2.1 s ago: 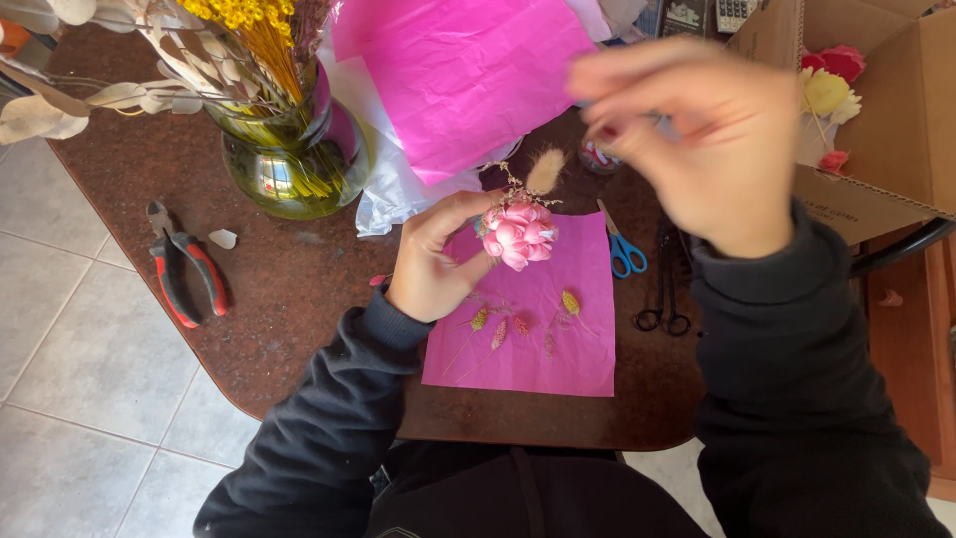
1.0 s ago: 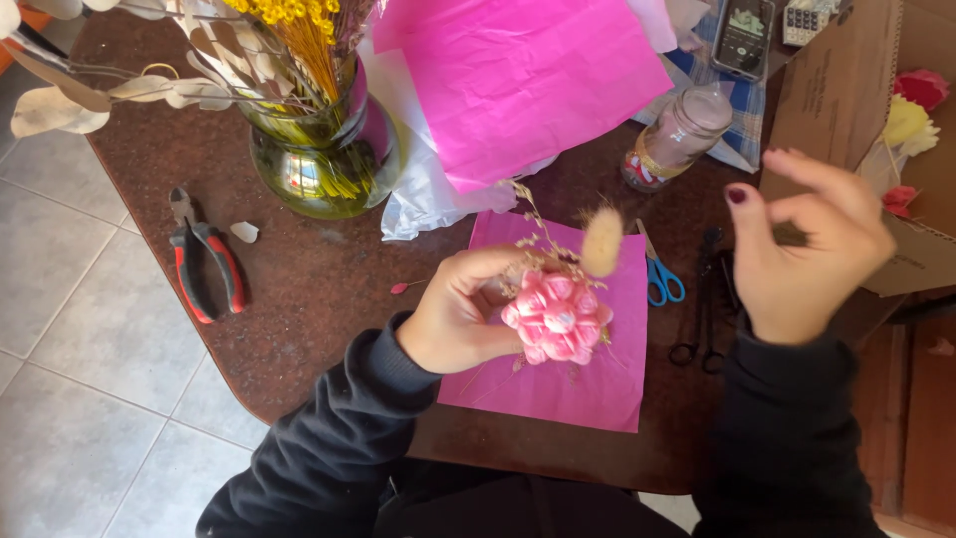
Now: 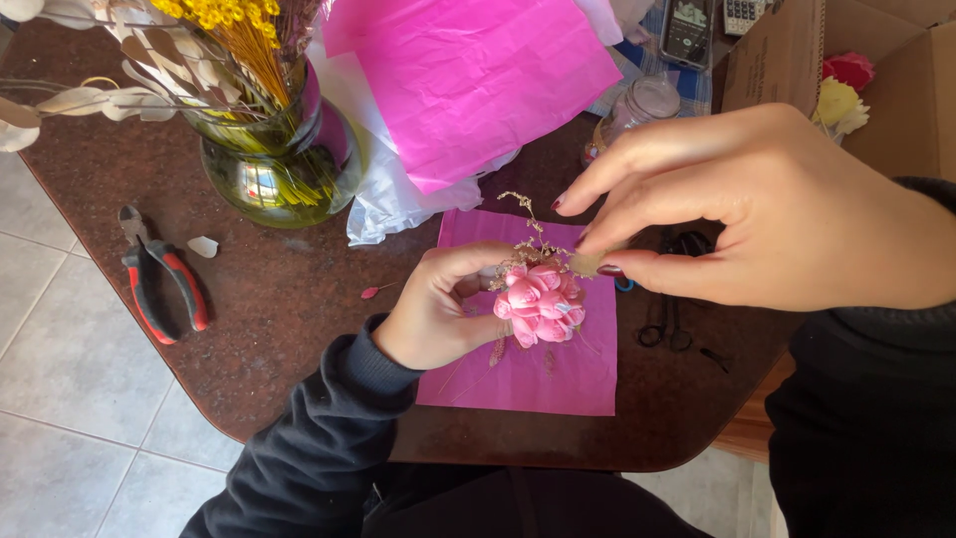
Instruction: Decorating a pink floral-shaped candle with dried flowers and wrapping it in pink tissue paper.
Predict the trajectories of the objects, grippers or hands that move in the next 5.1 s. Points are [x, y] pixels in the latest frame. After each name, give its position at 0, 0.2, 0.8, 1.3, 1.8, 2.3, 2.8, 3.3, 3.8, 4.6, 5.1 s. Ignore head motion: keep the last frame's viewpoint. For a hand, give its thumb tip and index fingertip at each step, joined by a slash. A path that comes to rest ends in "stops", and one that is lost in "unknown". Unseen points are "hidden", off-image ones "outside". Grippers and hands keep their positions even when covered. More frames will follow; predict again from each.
pink flower-shaped candle with dried grass: [539, 303] [539, 300] [533, 291] [508, 250] [500, 223] [487, 218] [498, 227] [511, 224] [504, 213] [484, 199] [482, 198]
long pale dried sprig: [498, 323] [498, 323] [498, 323] [498, 323] [479, 313] [543, 185] [592, 201] [574, 230] [576, 188] [552, 183] [551, 183]
short pale dried sprig: [550, 357] [550, 357] [550, 357] [550, 357] [550, 357] [550, 357] [550, 357] [550, 357] [550, 357] [550, 357] [556, 305]
left hand: [525, 327]/[535, 265] [528, 329]/[534, 264] [520, 317]/[529, 254] [509, 286]/[505, 216] [501, 265]/[489, 195] [491, 265]/[476, 194] [503, 268]/[487, 203] [501, 248]/[482, 197] [506, 251]/[493, 195] [484, 238]/[481, 191] [482, 240]/[478, 194]
right hand: [626, 271]/[602, 254] [624, 264]/[609, 253] [776, 112]/[780, 106] [709, 173]/[733, 187] [506, 318]/[504, 300] [534, 264]/[527, 251] [538, 246]/[538, 229] [565, 236]/[547, 194] [569, 246]/[555, 175] [576, 296]/[576, 289] [557, 295]/[564, 293]

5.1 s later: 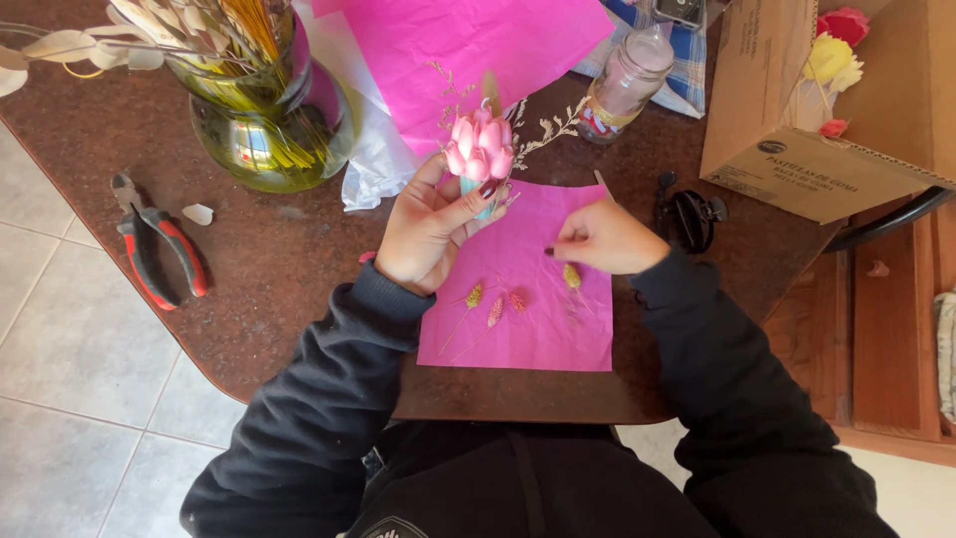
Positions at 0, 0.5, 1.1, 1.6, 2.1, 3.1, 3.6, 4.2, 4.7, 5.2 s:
pink flower-shaped candle with dried grass: [480, 152] [480, 147] [470, 146] [473, 154] [480, 152] [458, 140] [457, 140] [464, 143] stops
long pale dried sprig: [550, 131] [551, 122] [538, 129] [540, 138] [550, 136] [526, 120] [526, 123] [520, 138] [532, 136] [514, 154]
short pale dried sprig: [556, 263] [579, 171] [492, 179] hidden hidden [486, 159] hidden hidden hidden hidden
dark yellow dried grass stem: [474, 296] [474, 296] [474, 296] [474, 296] [474, 296] [474, 296] [492, 226] [535, 67] [497, 45] [490, 76]
left hand: [480, 196]/[475, 150] [482, 194]/[476, 149] [478, 189]/[480, 148] [462, 190]/[478, 144] [475, 195]/[485, 148] [467, 184]/[469, 136] [463, 187]/[465, 138] [469, 192]/[472, 140] stops
right hand: [556, 254]/[563, 252] [620, 205]/[634, 208] [492, 212]/[501, 213] [490, 223]/[494, 223] [490, 213]/[502, 218] [517, 313]/[518, 294] [478, 322]/[469, 315] [542, 103]/[531, 89] [518, 79]/[510, 71] [511, 107]/[510, 92]

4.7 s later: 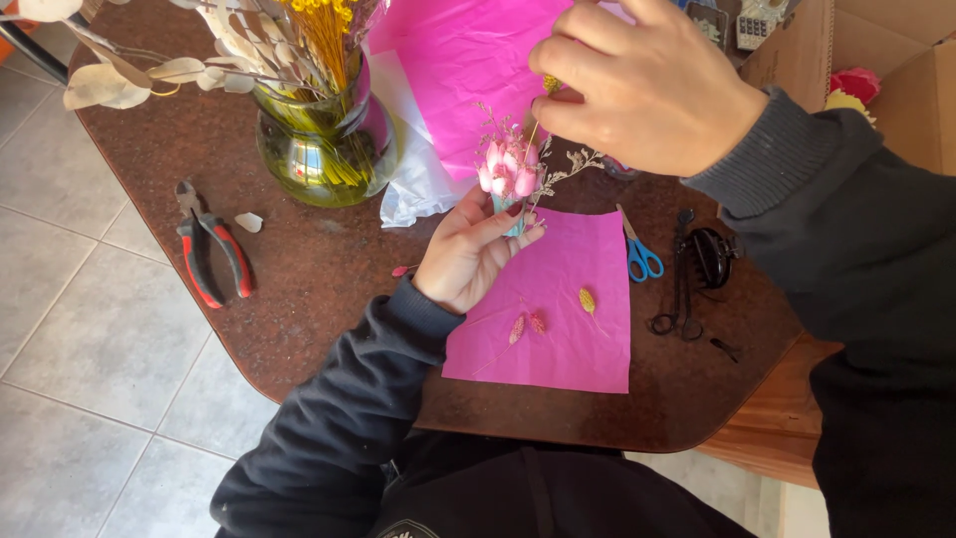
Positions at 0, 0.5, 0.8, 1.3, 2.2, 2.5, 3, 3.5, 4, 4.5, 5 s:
long pale dried sprig: [571, 166] [553, 180] [553, 183] [561, 179] [576, 173] [601, 180] [575, 168] [581, 172] [581, 179] [550, 202] [556, 191]
dark yellow dried grass stem: [548, 85] [538, 112] [533, 115] [521, 145] [510, 166] [541, 209] [501, 176] [512, 181] [521, 183] [509, 174] [512, 172]
deep pink dried grass stem: [538, 323] [538, 323] [538, 323] [538, 323] [538, 323] [538, 323] [538, 323] [535, 324] [662, 213] [619, 192] [580, 174]
left hand: [510, 217]/[516, 170] [510, 217]/[516, 165] [513, 218]/[517, 165] [513, 217]/[519, 166] [512, 217]/[509, 169] [521, 225]/[495, 158] [513, 215]/[495, 157] [518, 217]/[502, 159] [522, 224]/[506, 163] [516, 221]/[520, 167] [524, 225]/[527, 173]
right hand: [566, 114]/[559, 107] [556, 138]/[556, 126] [548, 142]/[547, 128] [541, 164]/[537, 150] [633, 170]/[639, 143] [680, 220]/[688, 207] [574, 311]/[566, 300] [536, 325]/[540, 316] [670, 205]/[675, 195] [556, 207]/[545, 188] [541, 181]/[542, 158]

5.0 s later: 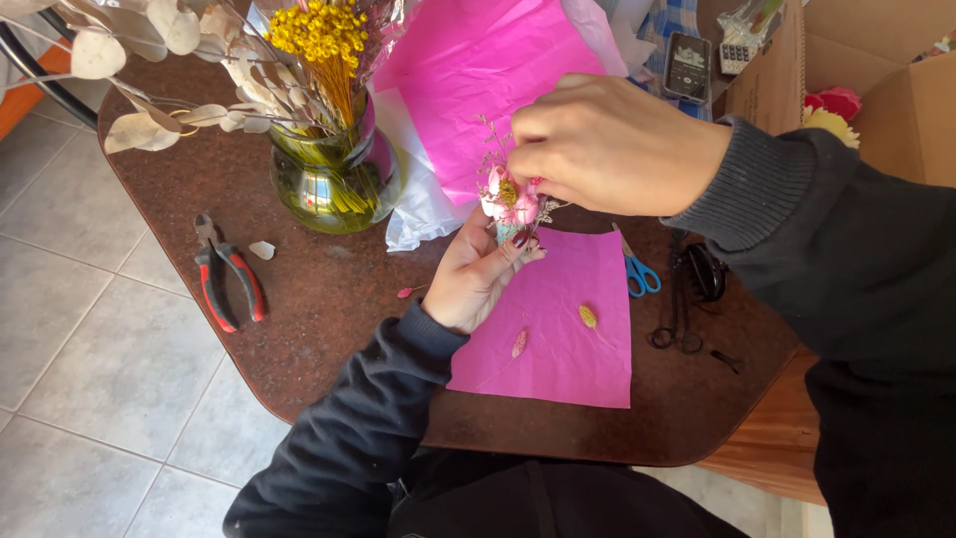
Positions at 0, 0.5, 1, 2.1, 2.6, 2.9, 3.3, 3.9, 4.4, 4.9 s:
pink flower-shaped candle with dried grass: [508, 199] [505, 200] [515, 203] [541, 240] [541, 241] [540, 242] [541, 241] [508, 212] [512, 211] [520, 218]
long pale dried sprig: [548, 208] [559, 202] [569, 197] [618, 252] [617, 254] [609, 245] [598, 234] [584, 220] [586, 217] [589, 226]
short pale dried sprig: hidden hidden hidden [575, 301] [579, 303] [578, 304] [581, 301] [546, 261] [550, 261] [564, 268]
dark yellow dried grass stem: [506, 191] [501, 193] [509, 199] [567, 275] [570, 277] [569, 276] [570, 272] [535, 239] [539, 238] [552, 246]
deep pink dried grass stem: [564, 189] [534, 176] [543, 183] [590, 274] [590, 273] [590, 273] [592, 269] [561, 231] [563, 228] [569, 235]
yellow dried grass stem: [587, 315] [587, 315] [588, 312] [537, 162] [529, 183] [517, 180] [504, 176] [491, 173] [494, 171] [509, 180]
light pink dried grass stem: [518, 344] [518, 344] [518, 344] [518, 344] [518, 344] [518, 344] [518, 344] [518, 344] [526, 356] [604, 191]
left hand: [519, 240]/[521, 193] [518, 240]/[516, 193] [524, 247]/[521, 196] [532, 276]/[507, 205] [532, 275]/[509, 200] [531, 275]/[509, 202] [532, 273]/[510, 201] [510, 253]/[482, 193] [509, 248]/[482, 191] [512, 252]/[488, 187]
right hand: [531, 197]/[531, 176] [536, 198]/[535, 160] [584, 320]/[594, 296] [546, 139]/[560, 121] [542, 159]/[568, 153] [525, 182]/[546, 169] [529, 191]/[542, 170] [591, 267]/[582, 259] [533, 362]/[527, 350] [626, 196]/[605, 179]

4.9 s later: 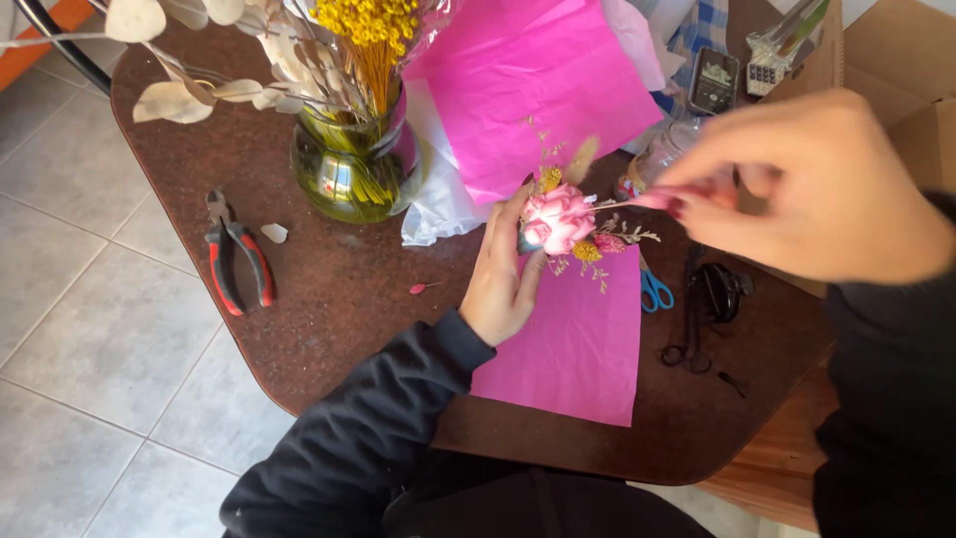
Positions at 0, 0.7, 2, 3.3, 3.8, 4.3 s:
pink flower-shaped candle with dried grass: [556, 220] [553, 220] [545, 225] [469, 236] [199, 330] [197, 311]
long pale dried sprig: [627, 235] hidden [632, 232] [558, 244] [288, 312] [279, 290]
short pale dried sprig: [596, 275] [599, 271] [596, 269] [492, 290] [223, 398] [226, 367]
dark yellow dried grass stem: [586, 251] [588, 249] [586, 245] [488, 254] [208, 368] [210, 339]
deep pink dried grass stem: [608, 242] [611, 238] [608, 237] [528, 245] [247, 338] [245, 308]
yellow dried grass stem: [550, 179] [552, 176] [547, 177] [450, 184] [143, 295] [150, 276]
light pink dried grass stem: [650, 200] [595, 184] hidden [424, 222] [149, 360] [170, 336]
tan rubber band: hidden hidden hidden hidden [231, 97] [263, 108]
left hand: [543, 254]/[527, 185] [543, 253]/[526, 181] [542, 252]/[527, 178] [485, 285]/[465, 217] [263, 370]/[217, 317] [252, 345]/[207, 293]
right hand: [686, 209]/[665, 190] [579, 208]/[593, 183] [566, 221]/[621, 164] [562, 351]/[541, 319] [236, 153]/[239, 147] [264, 130]/[261, 126]

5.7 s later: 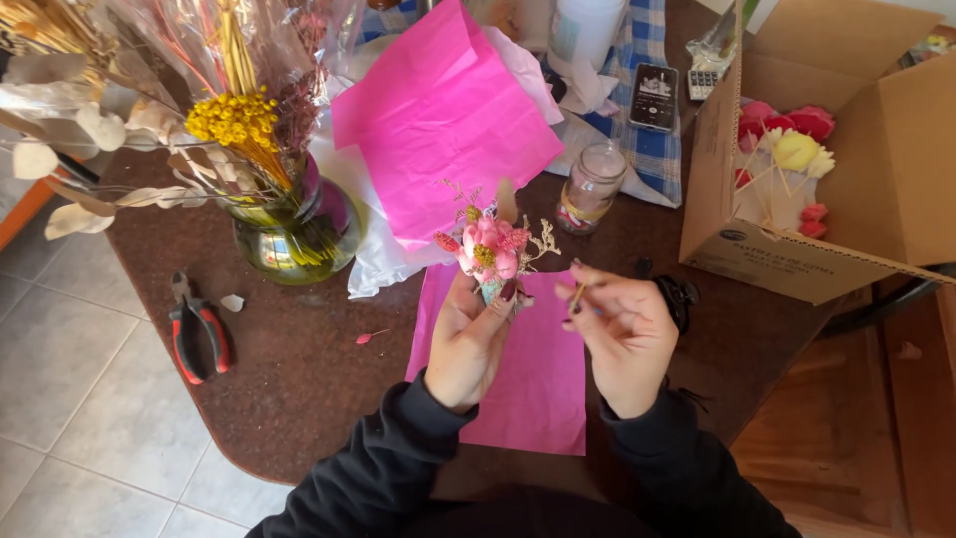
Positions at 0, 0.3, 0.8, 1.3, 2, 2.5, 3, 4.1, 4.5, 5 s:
pink flower-shaped candle with dried grass: [488, 251] [490, 249] [494, 253] [512, 265] [523, 369] [524, 390] [493, 307] [445, 234] [466, 246] [467, 247]
long pale dried sprig: [542, 242] [545, 244] [549, 252] [579, 269] [597, 363] [610, 438] hidden [493, 222] [526, 229] [529, 225]
dark yellow dried grass stem: [484, 256] [488, 258] [495, 265] [539, 273] [548, 413] [552, 437] [508, 347] [447, 237] [489, 247] [522, 252]
deep pink dried grass stem: [515, 239] [519, 239] [524, 243] [555, 259] [576, 400] [580, 422] [529, 327] [471, 217] [505, 229] [510, 233]
yellow dried grass stem: [472, 214] [470, 211] [473, 214] [496, 226] [494, 337] [495, 365] [467, 265] [423, 201] [444, 214] [445, 223]
light pink dried grass stem: [447, 242] [446, 241] [432, 248] [474, 249] [469, 414] [474, 429] [436, 333] [389, 238] [424, 253] [439, 256]
tan rubber band: [577, 297] [535, 300] [529, 300] [529, 304] hidden hidden [528, 356] [586, 247] stops
left hand: [509, 296]/[499, 244] [508, 294]/[493, 241] [512, 294]/[495, 242] [510, 303]/[498, 250] [540, 366]/[533, 325] [509, 332]/[520, 325] [515, 344]/[507, 300] [465, 278]/[455, 236] [481, 283]/[465, 238] [470, 292]/[454, 235]
right hand: [579, 308]/[588, 286] [523, 323]/[539, 285] [518, 315]/[534, 275] [523, 315]/[532, 284] [549, 358]/[554, 331] [569, 380]/[563, 349] [515, 355]/[549, 292] [595, 253]/[600, 244] [482, 285]/[504, 227] [498, 275]/[509, 227]

